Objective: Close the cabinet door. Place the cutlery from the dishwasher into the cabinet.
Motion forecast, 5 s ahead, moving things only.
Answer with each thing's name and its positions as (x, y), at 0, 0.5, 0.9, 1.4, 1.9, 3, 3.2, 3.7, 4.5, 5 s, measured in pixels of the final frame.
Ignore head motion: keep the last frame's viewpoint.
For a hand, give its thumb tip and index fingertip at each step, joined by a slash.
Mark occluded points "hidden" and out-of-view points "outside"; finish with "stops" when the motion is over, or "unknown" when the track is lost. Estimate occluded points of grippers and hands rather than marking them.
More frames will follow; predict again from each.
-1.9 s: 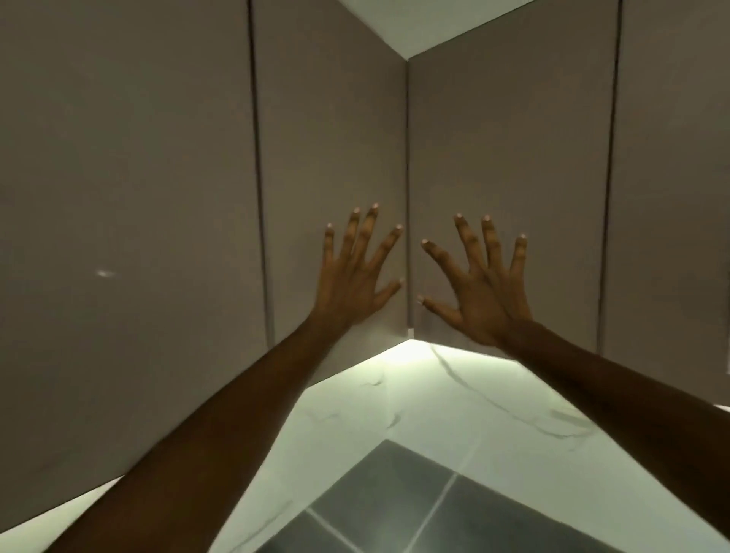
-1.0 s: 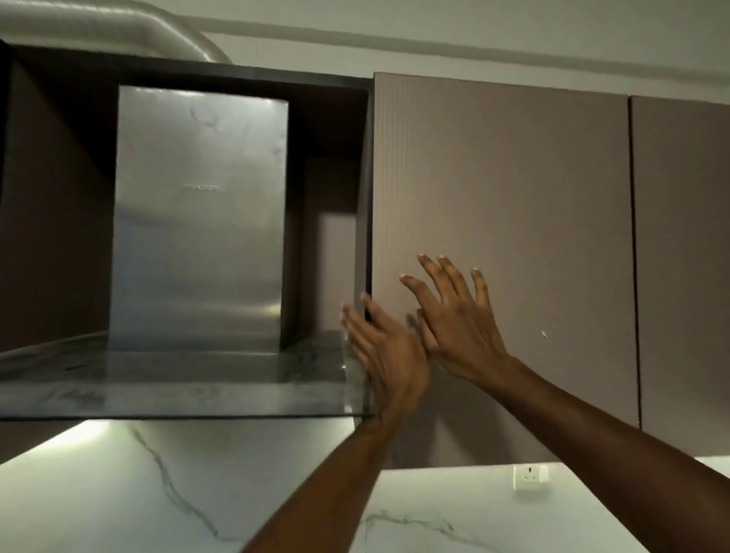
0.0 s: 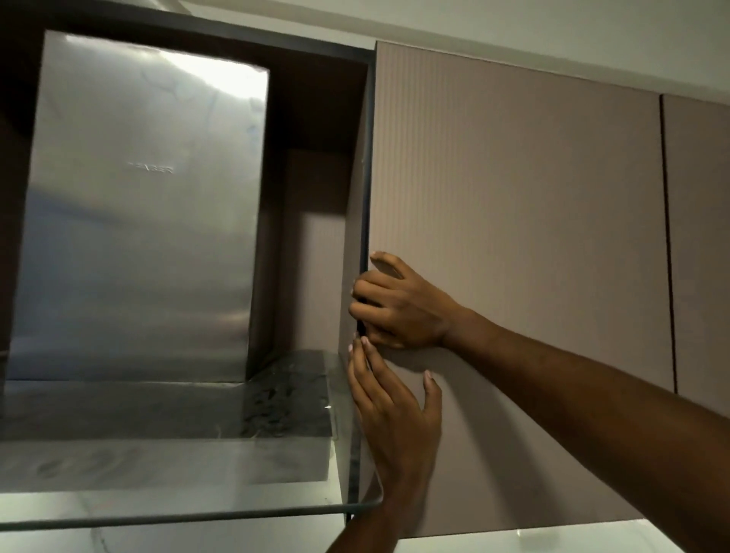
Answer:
brown cabinet door with white inner face: (519, 296) (577, 281) outside outside outside hidden hidden hidden hidden hidden
left hand: (431, 376)/(369, 345) (467, 396)/(388, 366) outside/(715, 242) unknown
right hand: (359, 323)/(362, 306) (363, 317)/(396, 310) (624, 123)/(684, 143) outside outside unknown

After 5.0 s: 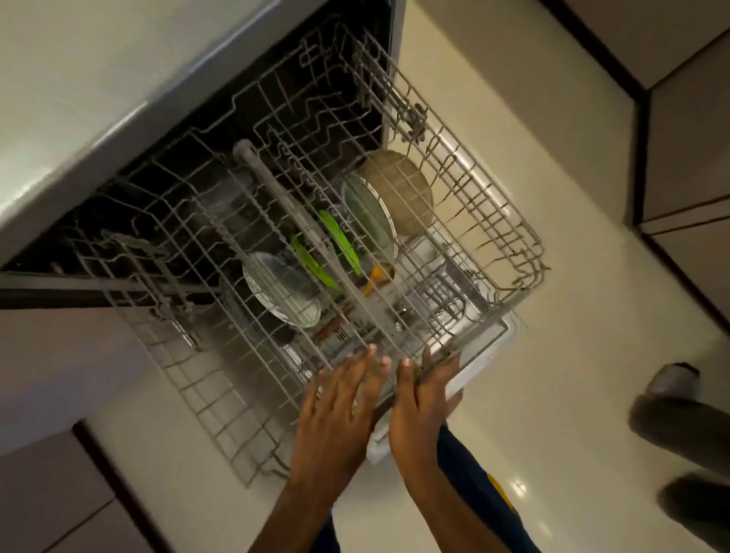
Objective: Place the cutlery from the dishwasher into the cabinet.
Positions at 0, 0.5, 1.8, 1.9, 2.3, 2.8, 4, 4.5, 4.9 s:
empty wire dishwasher rack: (314, 251) (235, 175) (242, 194) stops
metal fork: hidden hidden (396, 328) (396, 328) (389, 328) (390, 327) (389, 328) (398, 330) (359, 315)
table knife with pink handle: hidden hidden hidden hidden hidden hidden (383, 331) (389, 334) (352, 320)
table knife with pink handle: hidden hidden hidden hidden hidden hidden (383, 331) (389, 334) (352, 320)
left hand: (380, 405)/(382, 359) (262, 267)/(268, 220) (354, 365)/(360, 350) (343, 364)/(351, 351) (315, 380)/(324, 369) (328, 374)/(334, 361) (335, 363)/(342, 350) (376, 333)/(376, 331) (360, 318)/(368, 330)
right hand: (408, 358)/(448, 339) (286, 212)/(333, 187) (387, 341)/(383, 342) (385, 338)/(384, 340) (380, 323)/(379, 334) (378, 326)/(381, 333) (380, 327)/(378, 335) (387, 336)/(383, 338) (379, 330)/(378, 329)

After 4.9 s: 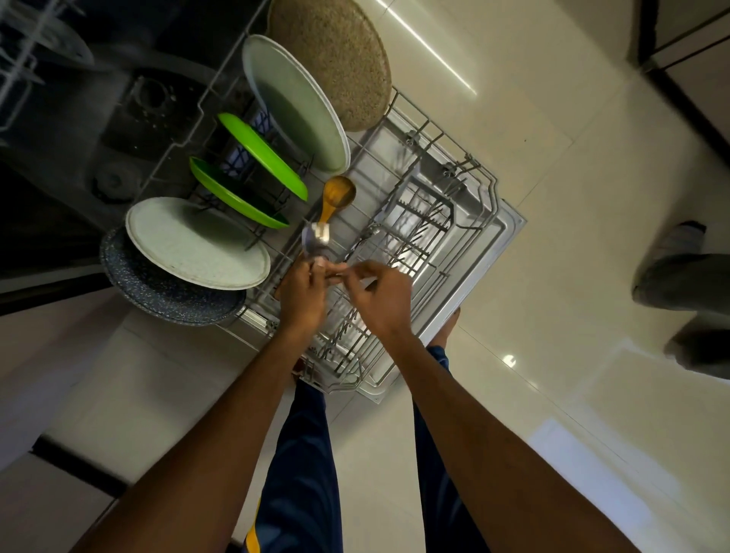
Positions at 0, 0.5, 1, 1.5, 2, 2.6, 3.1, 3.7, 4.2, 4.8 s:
metal spoon: hidden (365, 244) (333, 274) (286, 305) hidden hidden hidden hidden hidden hidden
metal fork: (317, 257) (300, 285) (312, 269) (275, 325) hidden hidden hidden hidden hidden hidden
table knife with pink handle: (310, 265) (293, 296) (308, 277) (277, 339) hidden hidden hidden hidden hidden hidden
table knife with pink handle: (309, 265) (292, 296) (307, 277) (275, 339) hidden hidden hidden hidden hidden hidden
left hand: (320, 259)/(335, 272) (300, 285)/(316, 296) (312, 272)/(326, 282) (276, 303)/(298, 325) unknown
right hand: (349, 270)/(348, 268) (374, 236)/(368, 239) (342, 258)/(336, 274) (268, 281)/(276, 290) unknown

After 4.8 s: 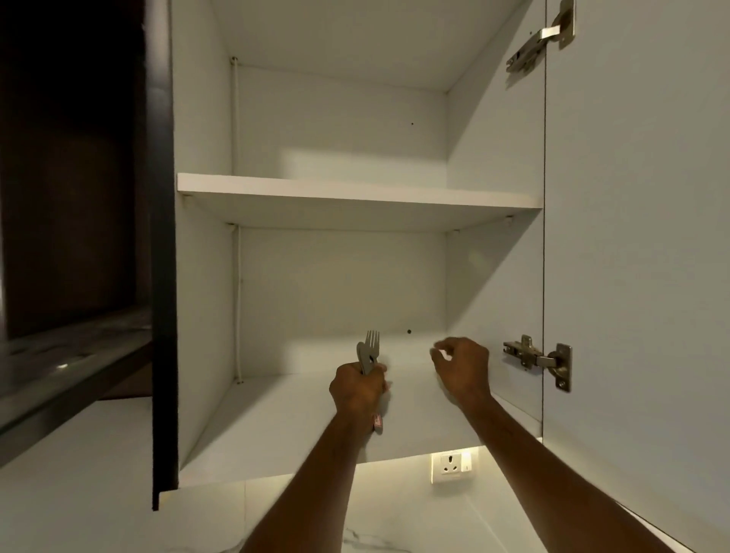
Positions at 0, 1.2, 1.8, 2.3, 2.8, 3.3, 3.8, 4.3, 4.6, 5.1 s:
metal fork: (373, 367) (366, 368) (361, 372) (352, 369) (358, 368) (395, 374) (394, 382) stops
table knife with pink handle: (371, 385) (368, 386) (357, 391) (350, 388) (349, 388) (351, 392) (349, 393) (361, 386) (364, 381) (355, 391)
table knife with pink handle: (370, 385) (367, 386) (355, 391) (347, 388) (347, 388) (350, 392) (348, 393) (352, 387) (349, 389) (309, 397)
left hand: (377, 367)/(382, 377) (370, 361)/(373, 370) (365, 369)/(365, 378) (359, 361)/(364, 371) (359, 358)/(366, 374) (346, 362)/(363, 372) (338, 357)/(361, 374) (359, 360)/(367, 369) (356, 356)/(363, 375) (302, 366)/(314, 387)
right hand: (433, 350)/(435, 355) (395, 374)/(403, 392) (384, 385)/(400, 390) (378, 357)/(384, 367) (368, 384)/(368, 383) (403, 374)/(404, 380) (399, 382)/(402, 388) (379, 356)/(379, 351) (362, 374)/(368, 373) (357, 391)/(354, 396)

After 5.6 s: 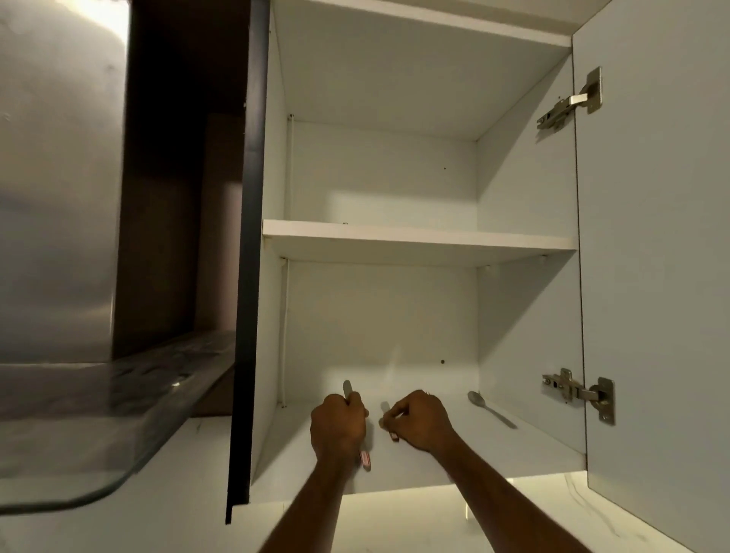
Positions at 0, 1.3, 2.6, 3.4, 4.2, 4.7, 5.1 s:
table knife with pink handle: (357, 424) (391, 421) (393, 435) stops
left hand: (350, 393)/(362, 412) (387, 431)/(384, 436) (357, 531)/(352, 470) unknown
right hand: (380, 420)/(385, 424) (393, 414)/(396, 422) (444, 492)/(444, 453) unknown

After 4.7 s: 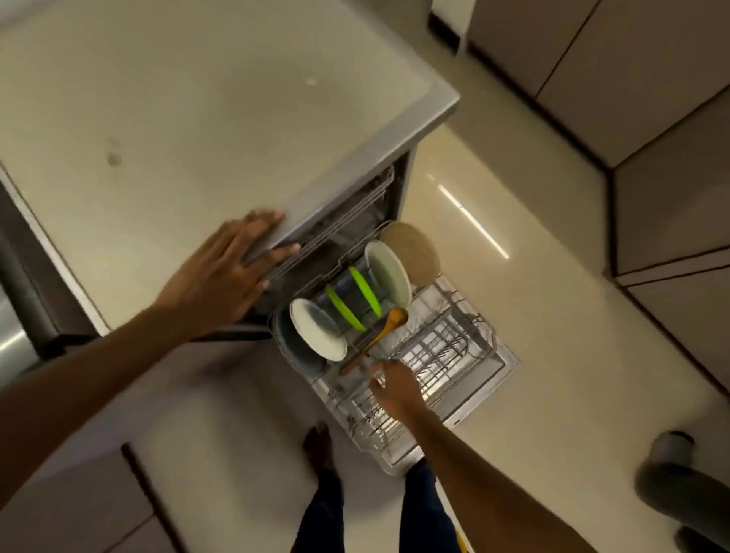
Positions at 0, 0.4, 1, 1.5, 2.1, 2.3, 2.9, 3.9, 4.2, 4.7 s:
wooden spoon: (374, 340) (374, 338) (385, 346) (376, 292) hidden hidden hidden hidden hidden hidden
left hand: (269, 278)/(289, 235) (276, 292)/(294, 248) (279, 303)/(293, 252) (302, 306)/(300, 243) unknown
right hand: (372, 384)/(372, 374) (363, 346)/(371, 343) (372, 354)/(377, 350) (383, 326)/(384, 298) unknown

